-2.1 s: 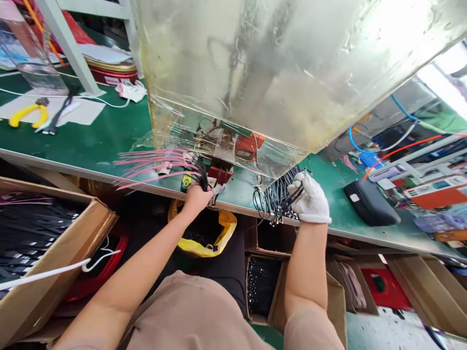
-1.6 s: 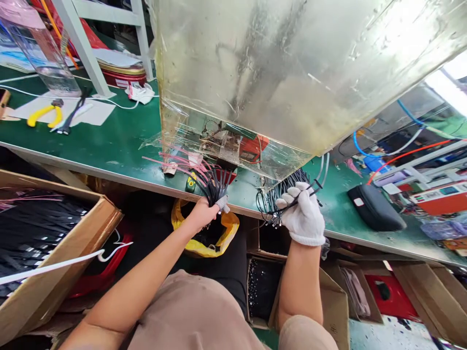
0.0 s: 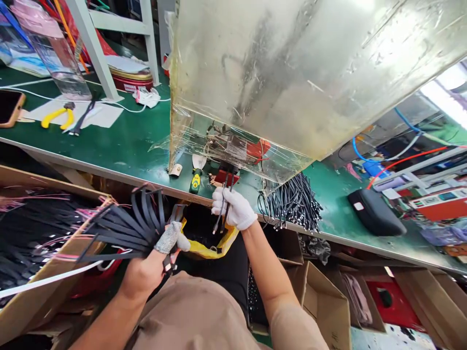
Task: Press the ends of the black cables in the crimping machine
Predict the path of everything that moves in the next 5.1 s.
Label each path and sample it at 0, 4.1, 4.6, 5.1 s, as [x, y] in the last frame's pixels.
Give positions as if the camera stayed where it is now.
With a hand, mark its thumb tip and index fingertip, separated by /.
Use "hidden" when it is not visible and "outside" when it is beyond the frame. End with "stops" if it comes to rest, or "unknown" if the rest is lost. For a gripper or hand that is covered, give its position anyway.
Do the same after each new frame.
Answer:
bundle of black cables with pink wires: [139, 226] [145, 152] stops
black cable pair: [224, 202] [220, 189] stops
left hand: [184, 227]/[179, 242] [177, 187]/[179, 175] [197, 194]/[196, 191] [222, 193]/[217, 191]

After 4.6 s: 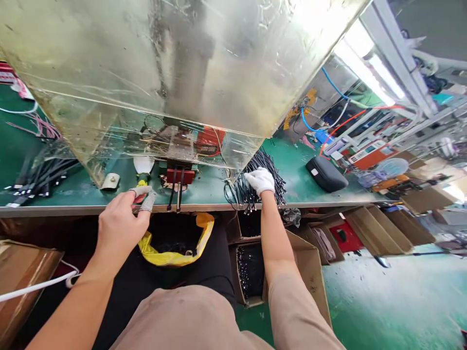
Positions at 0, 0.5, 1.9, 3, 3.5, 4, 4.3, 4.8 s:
black cable pair: [176, 190] [178, 192] [55, 239] [89, 234] [167, 263] [131, 269] [97, 235] [115, 223]
black cable pair: hidden [258, 181] [167, 215] [182, 202] [181, 198] [181, 190] stops
left hand: [144, 206]/[142, 203] [180, 195]/[173, 194] [64, 259]/[94, 278] [92, 256]/[102, 288] [167, 294]/[163, 310] [129, 317]/outside [120, 282]/[136, 277] [149, 254]/[149, 238]
right hand: [246, 174]/[250, 176] [261, 153]/[260, 162] [177, 201]/[177, 206] [183, 181]/[175, 189] [179, 214]/[177, 224] unknown

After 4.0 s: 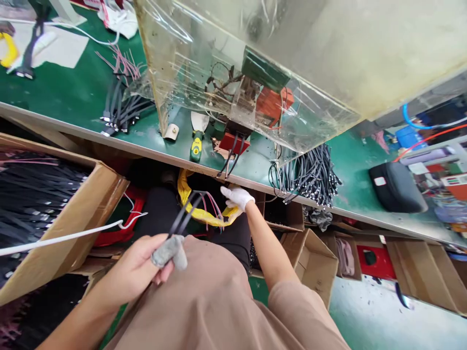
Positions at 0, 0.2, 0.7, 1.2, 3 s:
black cable pair: [182, 216] [165, 178] [181, 172] [196, 145] [78, 175]
black cable pair: [231, 157] [231, 157] [231, 157] [231, 157] [140, 173]
black cable pair: hidden hidden hidden [315, 173] [227, 168]
left hand: [180, 254]/[176, 280] [179, 226]/[188, 225] [205, 211]/[203, 196] [229, 164]/[217, 160] [159, 196]/[156, 236]

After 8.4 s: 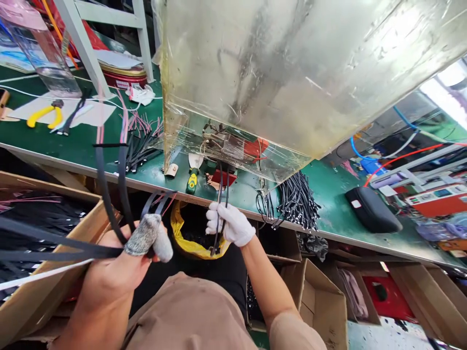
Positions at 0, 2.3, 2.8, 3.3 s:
black cable pair: hidden [115, 247] [150, 216] hidden
black cable pair: hidden [155, 227] [165, 203] hidden
black cable pair: hidden [171, 225] [183, 198] hidden
black cable pair: [221, 212] [218, 189] stops
right hand: [219, 209]/[213, 211] [216, 214]/[219, 218] [268, 194]/[272, 196] [294, 177]/[296, 179]

